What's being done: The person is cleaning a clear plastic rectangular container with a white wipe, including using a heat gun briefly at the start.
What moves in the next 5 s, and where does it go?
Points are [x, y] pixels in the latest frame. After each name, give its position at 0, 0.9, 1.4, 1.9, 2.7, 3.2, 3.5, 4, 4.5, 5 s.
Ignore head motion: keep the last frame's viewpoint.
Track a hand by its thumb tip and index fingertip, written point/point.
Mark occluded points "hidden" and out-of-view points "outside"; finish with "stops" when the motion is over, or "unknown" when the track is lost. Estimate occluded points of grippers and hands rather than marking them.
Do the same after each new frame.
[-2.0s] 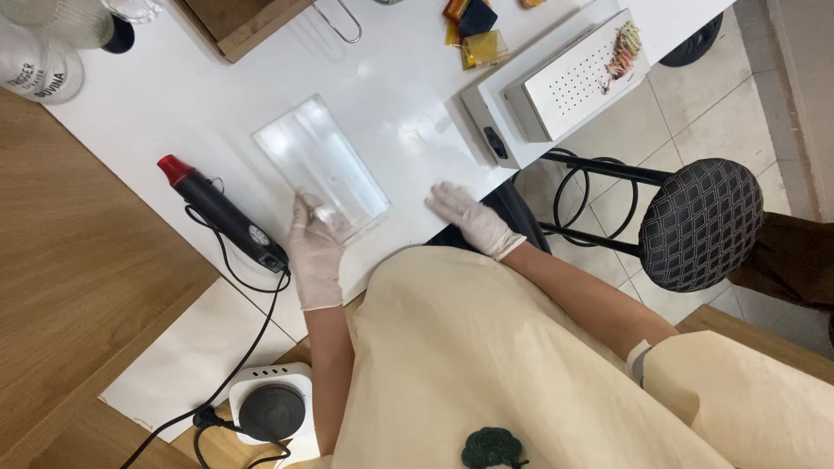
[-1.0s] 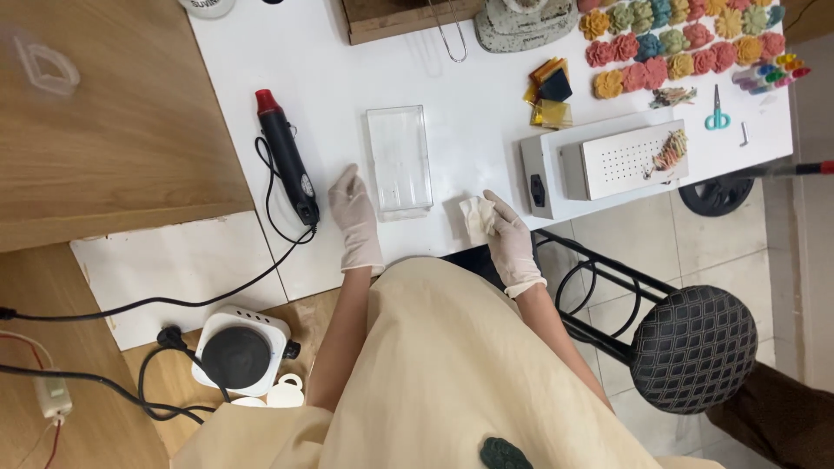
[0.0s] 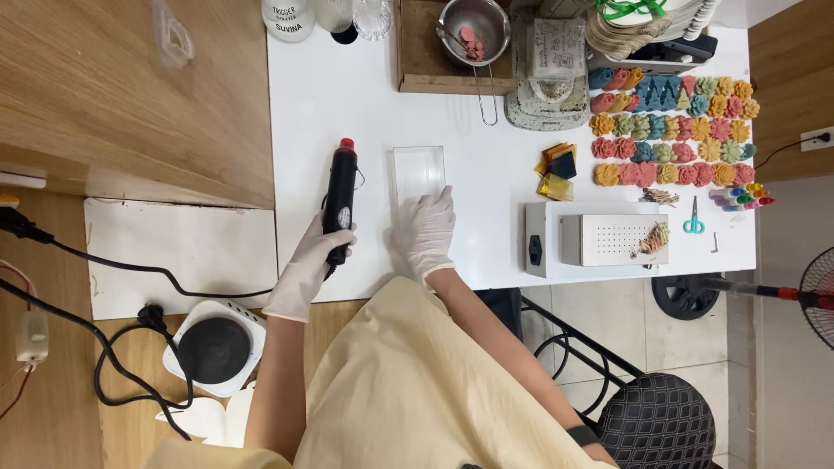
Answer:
clear plastic rectangular container: [418, 190] [440, 186] [440, 181] [442, 181] [441, 183] [442, 182] [443, 183] stops
black heat gun with red nozzle: [340, 202] [396, 253] [408, 251] [415, 248] [419, 247] [419, 249] [419, 249] [414, 250] [419, 251] [428, 250]
left hand: [351, 236]/[344, 218] [378, 278]/[395, 248] [378, 263]/[400, 246] [385, 266]/[401, 248] [384, 269]/[399, 247] [383, 269]/[397, 248] [383, 274]/[395, 247] [379, 281]/[390, 246] [387, 281]/[397, 249] [396, 280]/[406, 248]
right hand: [387, 231]/[434, 201] [463, 218]/[475, 185] [470, 201]/[476, 181] [474, 202]/[480, 180] [472, 202]/[479, 180] [470, 201]/[478, 181] [472, 202]/[478, 180] [473, 207]/[479, 183] [472, 213]/[481, 178] [475, 200]/[481, 170]

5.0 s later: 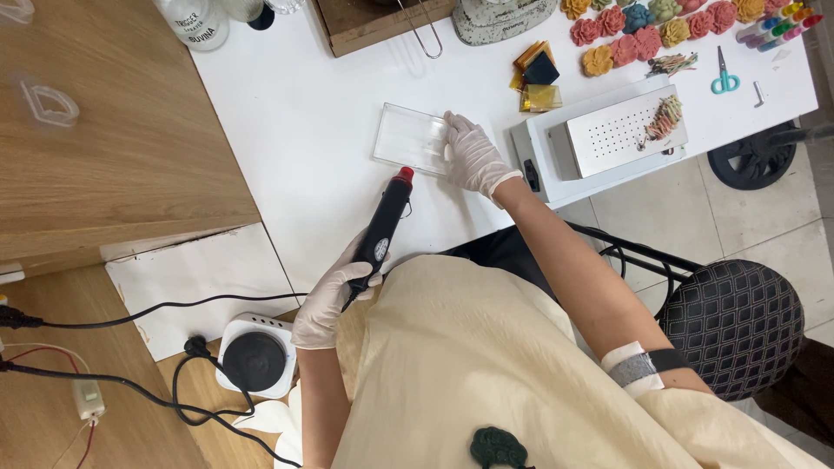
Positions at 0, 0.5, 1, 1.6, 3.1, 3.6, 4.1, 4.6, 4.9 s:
black heat gun with red nozzle: [382, 231] [356, 226] [359, 227] [393, 232] [403, 234] [396, 228] [385, 227] [389, 225] [421, 222]
crumpled white wipe: [448, 152] [449, 150] [449, 150] [451, 151] [494, 161] [510, 192] [506, 198] stops
left hand: [368, 267]/[378, 229] [343, 264]/[354, 227] [346, 266]/[357, 228] [376, 267]/[385, 228] [382, 261]/[402, 239] [377, 253]/[396, 234] [364, 252]/[383, 234] [367, 251]/[389, 236] [401, 243]/[418, 228]
right hand: [448, 154]/[446, 119] [449, 167]/[451, 129] [449, 148]/[450, 123] [448, 163]/[450, 126] [477, 169]/[499, 138] [499, 193]/[513, 175] [495, 202]/[510, 185] [495, 206]/[505, 199] [491, 206]/[504, 193]

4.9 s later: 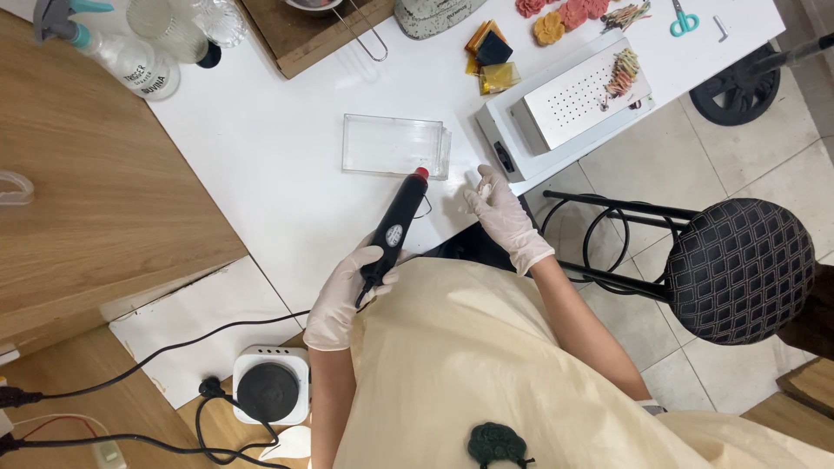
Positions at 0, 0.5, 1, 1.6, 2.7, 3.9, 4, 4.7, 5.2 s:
black heat gun with red nozzle: [396, 225] [406, 212] [415, 212] [411, 202] [383, 241] [371, 241] [373, 241] [330, 230] [297, 216]
crumpled white wipe: [480, 186] [485, 186] [493, 191] [496, 193] [491, 202] [483, 219] [483, 218] [471, 213] [457, 165]
left hand: [378, 250]/[396, 231] [385, 232]/[406, 227] [395, 231]/[415, 224] [391, 221]/[413, 225] [371, 265]/[388, 246] [357, 269]/[372, 243] [356, 269]/[372, 242] [316, 269]/[335, 237] [318, 243]/[301, 229]
right hand: [469, 195]/[481, 179] [475, 198]/[486, 187] [481, 200]/[497, 175] [483, 203]/[500, 179] [480, 211]/[494, 186] [490, 207]/[490, 204] [488, 207]/[490, 205] [476, 201]/[478, 197] [455, 170]/[461, 154]

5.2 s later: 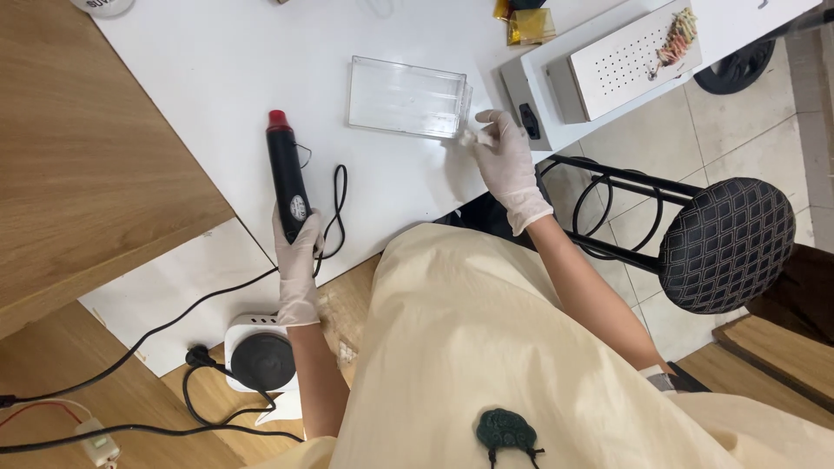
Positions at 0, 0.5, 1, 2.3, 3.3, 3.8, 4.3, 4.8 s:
clear plastic rectangular container: [408, 99] [408, 99] [410, 105] [423, 109] [419, 102] [427, 97] [412, 105] [424, 105]
crumpled white wipe: [474, 135] [455, 108] [457, 95] [381, 161] [389, 162] [378, 113] [440, 57] [361, 133]
left hand: [313, 213]/[291, 193] [313, 217]/[232, 206] [364, 150]/[354, 61] [393, 165]/[359, 116] [402, 168]/[356, 113] [404, 165]/[358, 114] [403, 163]/[357, 109] [388, 159]/[359, 122]
right hand: [472, 142]/[479, 123] [465, 101]/[467, 90] [456, 105]/[453, 92] [400, 178]/[385, 143] [402, 161]/[411, 152] [382, 136]/[382, 109] [442, 66]/[439, 36] [369, 156]/[377, 130]

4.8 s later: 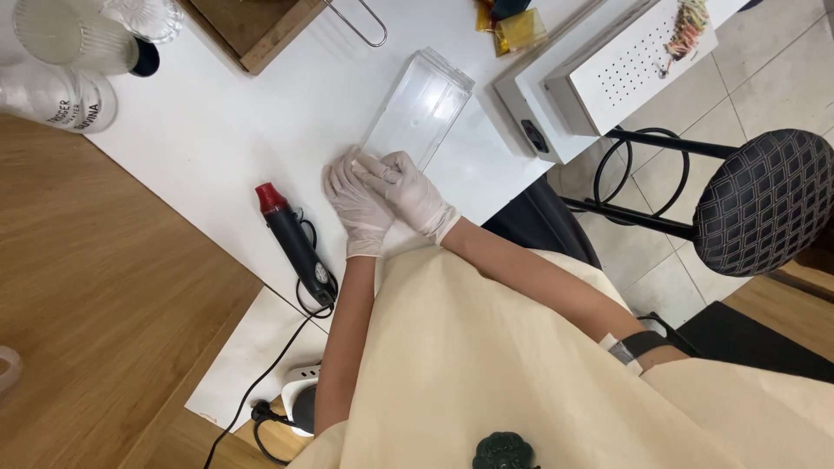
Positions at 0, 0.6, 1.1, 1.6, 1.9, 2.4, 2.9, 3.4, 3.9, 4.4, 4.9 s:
clear plastic rectangular container: [417, 115] [406, 130] [400, 129] [414, 148] [431, 141] [430, 139] [413, 130] [405, 128] [408, 128] [433, 122] [436, 125]
crumpled white wipe: [358, 164] [446, 121] [403, 154] [407, 133] [394, 206] [436, 158] [422, 158] [428, 122] [424, 173] stops
left hand: [390, 175]/[353, 151] [411, 201]/[357, 167] [403, 198]/[375, 184] [395, 203]/[385, 194] [414, 211]/[394, 197] [410, 200]/[391, 189] [406, 199]/[381, 191] [404, 199]/[380, 191] [406, 200]/[350, 163] [422, 195]/[388, 158] [423, 194]/[393, 158]
right hand: [372, 186]/[374, 158] [450, 140]/[437, 116] [420, 172]/[396, 155] [425, 163]/[414, 141] [413, 207]/[388, 194] [455, 181]/[426, 166] [448, 175]/[420, 156] [440, 141]/[421, 118] [431, 147]/[406, 146] [426, 158]/[416, 163] [436, 148]/[417, 156]

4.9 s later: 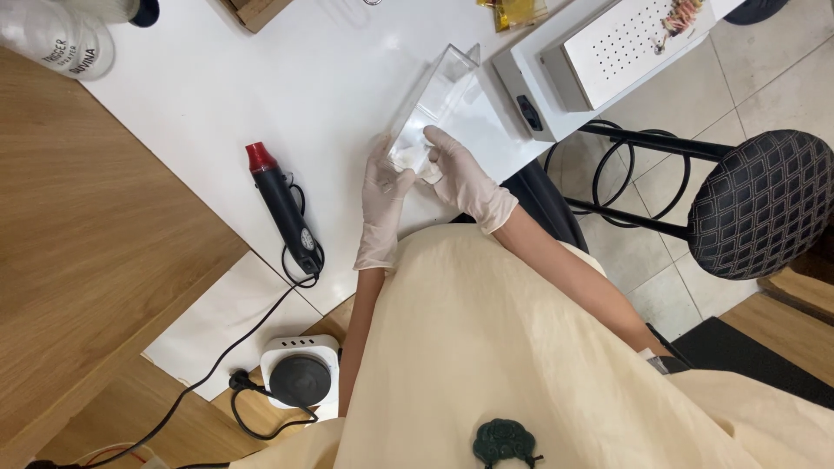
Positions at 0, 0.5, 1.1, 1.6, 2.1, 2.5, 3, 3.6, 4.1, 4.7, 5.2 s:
clear plastic rectangular container: [431, 107] [420, 112] [418, 109] [397, 115] [399, 134] [422, 148] [383, 88] [368, 116] [376, 98] stops
black heat gun with red nozzle: [283, 210] [283, 210] [283, 210] [283, 210] [283, 210] [283, 210] [283, 210] [283, 210] [283, 210] [263, 245] [395, 342]
crumpled white wipe: [417, 159] [446, 147] [458, 131] [388, 189] [429, 91] [415, 189] [513, 148] [466, 149] [469, 148] [475, 151] [476, 152]
left hand: [414, 173]/[388, 138] [403, 175]/[380, 139] [406, 178]/[376, 135] [397, 182]/[342, 154] [410, 196]/[355, 169] [423, 196]/[350, 160] [394, 144]/[328, 78] [341, 103]/[376, 66] [330, 109]/[353, 35] [314, 227]/[305, 219] [407, 312]/[412, 260]
right hand: [430, 129]/[412, 137] [461, 132]/[447, 131] [463, 143]/[473, 120] [401, 200]/[387, 177] [430, 97]/[430, 84] [422, 200]/[412, 185] [521, 153]/[517, 131] [470, 159]/[462, 143] [473, 158]/[466, 139] [469, 154]/[474, 138] [470, 154]/[475, 139]

